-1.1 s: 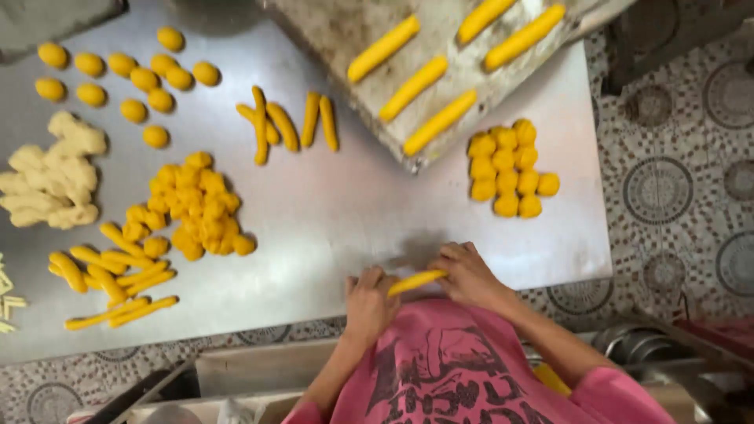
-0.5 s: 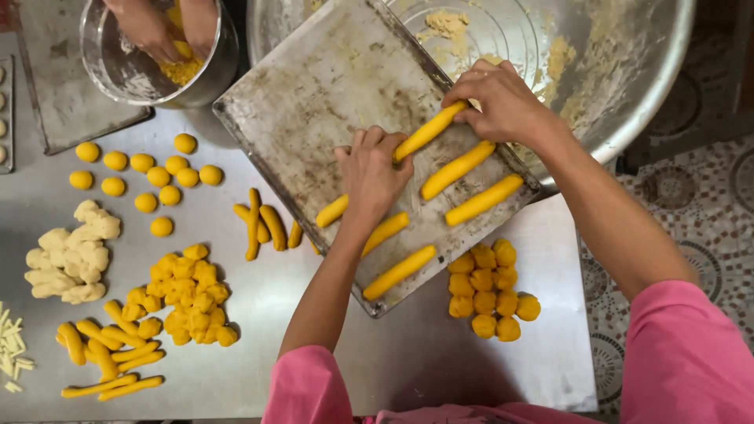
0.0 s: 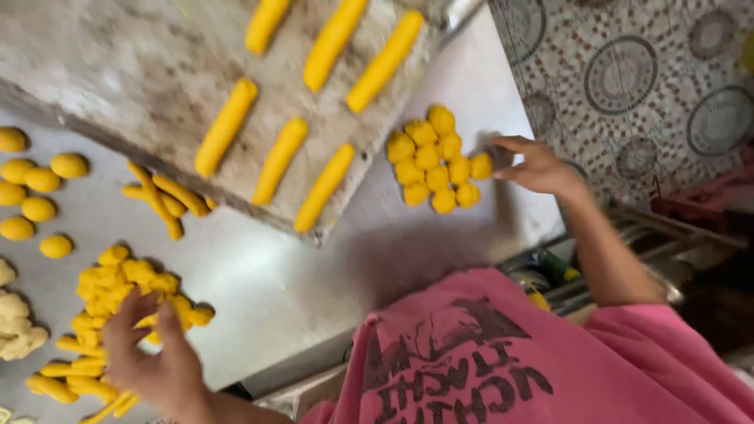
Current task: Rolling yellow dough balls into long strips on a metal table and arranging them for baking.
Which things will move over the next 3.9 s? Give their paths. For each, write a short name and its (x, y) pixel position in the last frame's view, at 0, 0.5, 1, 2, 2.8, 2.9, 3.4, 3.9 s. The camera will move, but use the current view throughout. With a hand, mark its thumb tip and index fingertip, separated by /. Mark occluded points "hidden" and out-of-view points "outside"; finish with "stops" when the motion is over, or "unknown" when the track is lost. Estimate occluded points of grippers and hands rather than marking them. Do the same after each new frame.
yellow dough piece: (481, 166) (347, 277) (351, 281) (360, 287) (360, 300) (352, 293) (366, 307) (349, 321)
left hand: (163, 295)/(137, 284) (325, 331)/(319, 312) (344, 291)/(336, 269) (347, 286)/(343, 271) (360, 308)/(352, 291) (351, 297)/(335, 277) outside (297, 387)/(288, 360)
right hand: (497, 163)/(496, 137) (356, 286)/(360, 271) (356, 297)/(342, 270) (354, 283)/(355, 271) (349, 324)/(350, 296) (346, 311)/(345, 289) (369, 329)/(365, 305) (352, 350)/(346, 324)

